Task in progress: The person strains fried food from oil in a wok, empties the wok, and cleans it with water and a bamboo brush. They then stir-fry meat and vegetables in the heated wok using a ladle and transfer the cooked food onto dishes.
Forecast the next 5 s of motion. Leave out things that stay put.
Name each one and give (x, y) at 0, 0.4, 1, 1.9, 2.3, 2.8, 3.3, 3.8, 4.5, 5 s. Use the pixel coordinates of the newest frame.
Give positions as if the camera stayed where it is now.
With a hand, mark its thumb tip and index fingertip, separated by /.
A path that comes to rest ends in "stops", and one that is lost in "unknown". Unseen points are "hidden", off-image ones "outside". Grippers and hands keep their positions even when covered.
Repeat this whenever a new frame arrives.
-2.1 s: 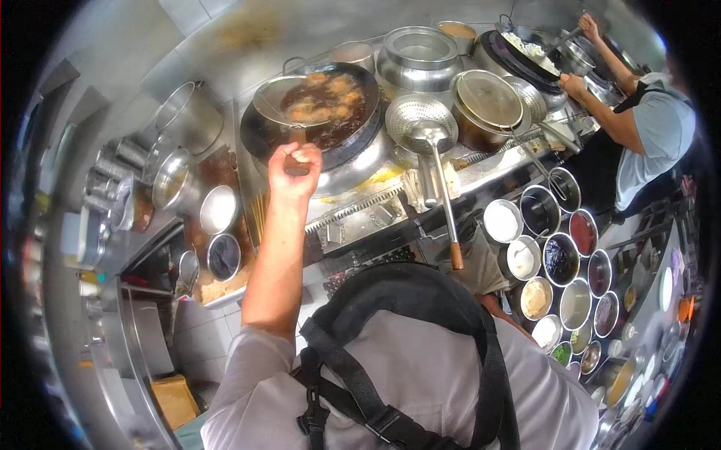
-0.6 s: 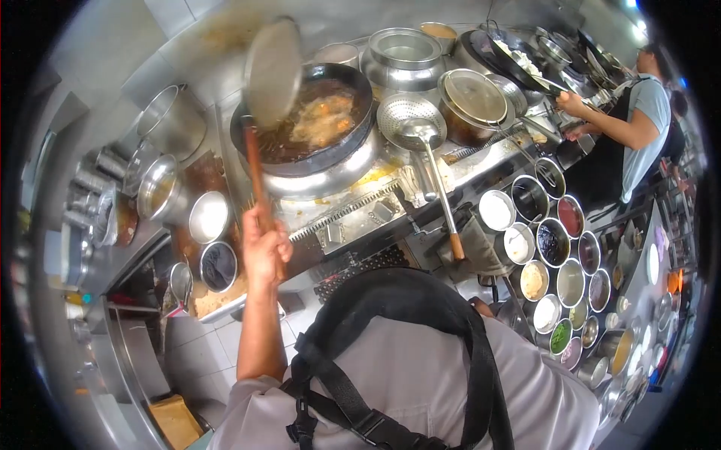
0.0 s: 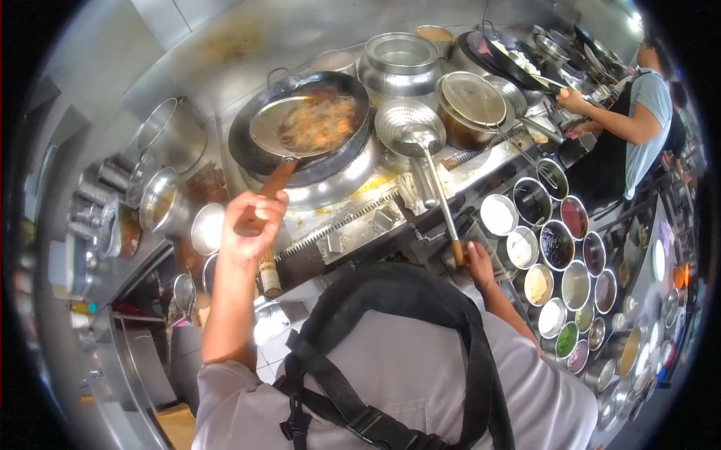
mesh strainer with wooden handle: (297, 126) (310, 106) (301, 107) (300, 110) (297, 117) (283, 116) (275, 108) (266, 64) (330, 54) (482, 92)
long steel ladle: (418, 137) (424, 131) (425, 127) (421, 132) (413, 54) (344, 71) (280, 79) (292, 38) (388, 49) (620, 210)
fried food pieces: (319, 124) (334, 91) (328, 92) (305, 102) (298, 108) (283, 107) (271, 101) (265, 54) (378, 53) (595, 188)
left hand: (254, 198)/(277, 193) (295, 171)/(312, 159) (309, 166)/(321, 164) (293, 162)/(312, 161) (287, 189)/(298, 183) (270, 222)/(284, 210) (270, 224)/(276, 199) (283, 207)/(276, 183) (365, 165)/(362, 146) (483, 159)/(488, 155)
right hand: (470, 244)/(465, 248) (448, 231)/(447, 235) (449, 231)/(443, 231) (452, 234)/(454, 229) (462, 178)/(462, 165) (398, 169)/(396, 162) (363, 165)/(358, 144) (356, 130)/(357, 112) (484, 147)/(461, 136) (573, 366)/(574, 333)

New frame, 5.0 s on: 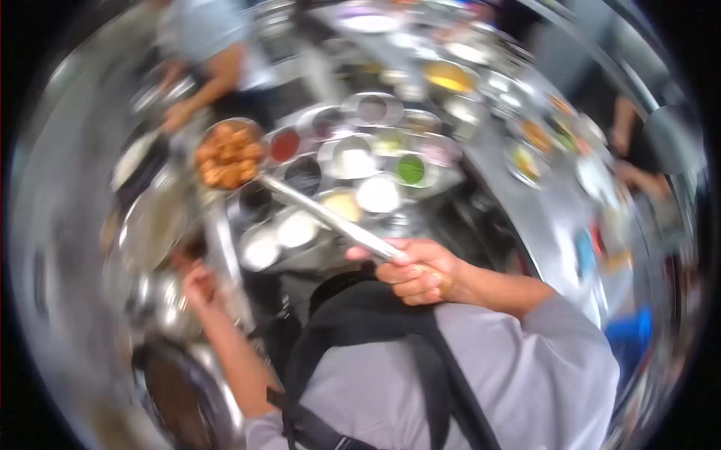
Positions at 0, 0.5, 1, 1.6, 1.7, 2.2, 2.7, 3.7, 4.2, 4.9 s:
long steel ladle: (230, 155) (574, 151) (564, 140) (557, 119) (528, 104) (162, 290) (187, 305) stops
fried food pieces: (229, 155) (549, 142) (553, 143) (531, 163) (531, 163) (531, 163) hidden hidden hidden hidden
left hand: (199, 272)/(199, 261) (212, 239)/(216, 232) (409, 219)/(411, 220) (406, 292)/(401, 288) (394, 334)/(391, 330) (350, 400)/(349, 399) (267, 412)/(265, 408) (209, 220)/(213, 221) outside outside
right hand: (402, 257)/(357, 254) (590, 249)/(580, 236) (604, 245)/(596, 230) (596, 233)/(581, 215) (588, 236)/(567, 218) (315, 317)/(282, 299) (205, 217)/(196, 201) (192, 207)/(196, 208) (164, 201)/(155, 194) (170, 357)/(162, 357)

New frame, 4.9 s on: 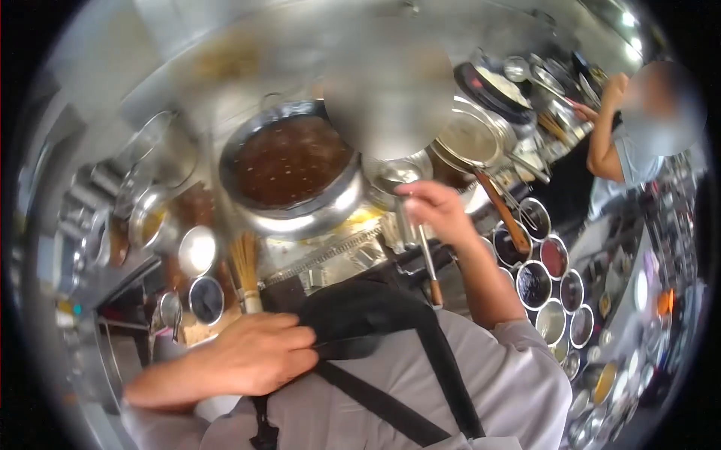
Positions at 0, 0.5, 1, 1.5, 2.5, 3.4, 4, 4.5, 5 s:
long steel ladle: (398, 175) (403, 173) (387, 159) (303, 153) (464, 115) (298, 155) (373, 107) (451, 106) (314, 132)
dark gray cloth: (206, 299) (206, 299) (205, 294) (186, 298) (303, 258) (250, 301) (289, 265) (291, 259) (262, 292)
left hand: (301, 374)/(291, 367) (278, 305)/(287, 289) (214, 298)/(192, 295) (174, 295)/(177, 282) (285, 248)/(306, 242) (233, 295)/(256, 281) (275, 257)/(294, 247) (277, 250)/(298, 241) (245, 283)/(267, 273)
right hand: (411, 207)/(404, 192) (417, 272)/(421, 266) (384, 194)/(382, 177) (330, 171)/(328, 179) (501, 160)/(498, 165) (333, 167)/(326, 177) (444, 135)/(421, 141) (487, 179)/(493, 166) (344, 187)/(348, 190)

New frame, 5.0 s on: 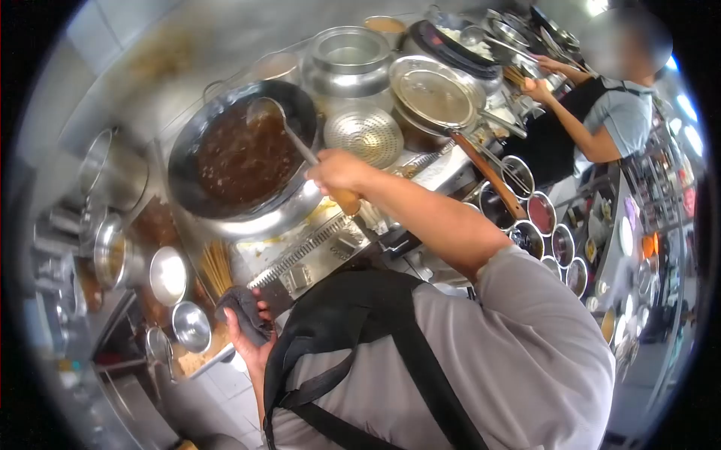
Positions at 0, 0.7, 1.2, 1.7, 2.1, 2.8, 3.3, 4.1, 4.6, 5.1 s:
long steel ladle: (266, 116) (314, 85) (431, 69) (260, 116) (250, 135) (435, 77) outside (219, 74) (271, 26) outside
black wok: (243, 150) (243, 150) (243, 150) (243, 150) (243, 150) (247, 149) (244, 150) (248, 142) (302, 102) (348, 70)
dark gray cloth: (244, 313) (264, 280) (276, 264) (250, 311) (253, 321) (255, 212) (257, 216) (274, 209) (345, 164) (397, 132)
left hand: (224, 309)/(245, 291) (240, 274)/(267, 257) (255, 253)/(280, 241) (227, 309)/(249, 292) (227, 316)/(253, 299) (239, 197)/(256, 194) (249, 202)/(251, 202) (262, 193)/(261, 195) (336, 146)/(333, 147) (392, 112)/(388, 111)
right hand: (311, 176)/(317, 178) (410, 110)/(380, 120) (482, 138)/(485, 129) (305, 169)/(307, 174) (322, 136)/(300, 157) (484, 123)/(484, 123) (396, 76)/(390, 45) (318, 55)/(291, 47) (394, 26)/(382, 23) (446, 37)/(428, 21)

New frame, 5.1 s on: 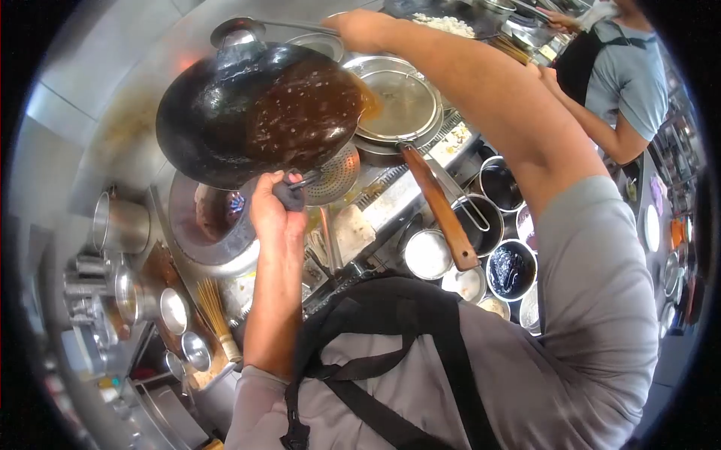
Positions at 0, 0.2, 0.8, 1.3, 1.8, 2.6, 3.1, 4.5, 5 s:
mesh strainer with wooden handle: (397, 103) (397, 103) (397, 103) (397, 103) (397, 103) (397, 103) (397, 103) (382, 101) (376, 117)
long steel ladle: (238, 34) (245, 27) (259, 14) outside outside (307, 176) stops
black wok: (260, 115) (264, 107) (265, 93) (273, 76) (276, 62) (205, 202) stops
dark gray cloth: (290, 195) (296, 182) (303, 165) (306, 151) (298, 155) (215, 266) (237, 330) (239, 357) (245, 349)
mesh strainer with wire handle: (399, 108) (399, 108) (399, 108) (399, 108) (399, 108) (399, 108) (391, 105) (372, 113) (367, 109)
left hand: (279, 174)/(275, 173) (287, 162)/(283, 162) (297, 143)/(294, 142) (313, 135)/(293, 131) (311, 151)/(272, 145) (207, 255)/(208, 257) (220, 319)/(229, 317) (225, 349)/(233, 345) (229, 340)/(238, 336)
right hand: (350, 39)/(325, 27) (357, 40)/(334, 26) (366, 42)/(348, 26) (389, 45)/(373, 29) (371, 42)/(368, 25) (369, 284)/(362, 258) (448, 205)/(453, 200) (329, 135)/(337, 127) (449, 197)/(446, 199)

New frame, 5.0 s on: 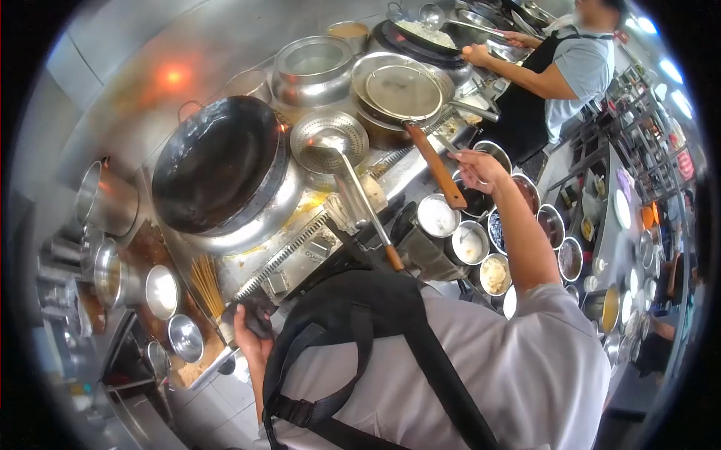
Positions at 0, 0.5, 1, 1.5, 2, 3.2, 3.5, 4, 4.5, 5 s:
mesh strainer with wooden handle: (403, 91) (398, 62) (397, 85) (381, 93) stops
long steel ladle: (328, 145) (328, 145) (328, 145) (328, 145) (305, 36) (342, 48) (314, 55) (249, 78) (320, 114) (303, 163)
dark gray cloth: (256, 317) (260, 314) (257, 312) (248, 319) (244, 300) (249, 288) (254, 303) (225, 270) (236, 320) (220, 349)
mesh strainer with wire handle: (393, 87) (382, 59) (391, 86) stops
left hand: (239, 306)/(247, 303) (247, 302)/(256, 300) (247, 300)/(253, 297) (234, 309)/(240, 303) (237, 293)/(245, 287) (239, 280)/(245, 276) (242, 295)/(247, 291) (206, 260)/(221, 255) (221, 313)/(232, 307) (211, 346)/(217, 335)
right hand: (460, 155)/(456, 158) (444, 138)/(441, 139) (463, 160)/(454, 149) (403, 231)/(406, 202) (346, 106)/(349, 94) (363, 71)/(364, 65) (336, 50)/(339, 52) (322, 66)/(304, 83) (382, 227)/(380, 195) (220, 319)/(227, 296)

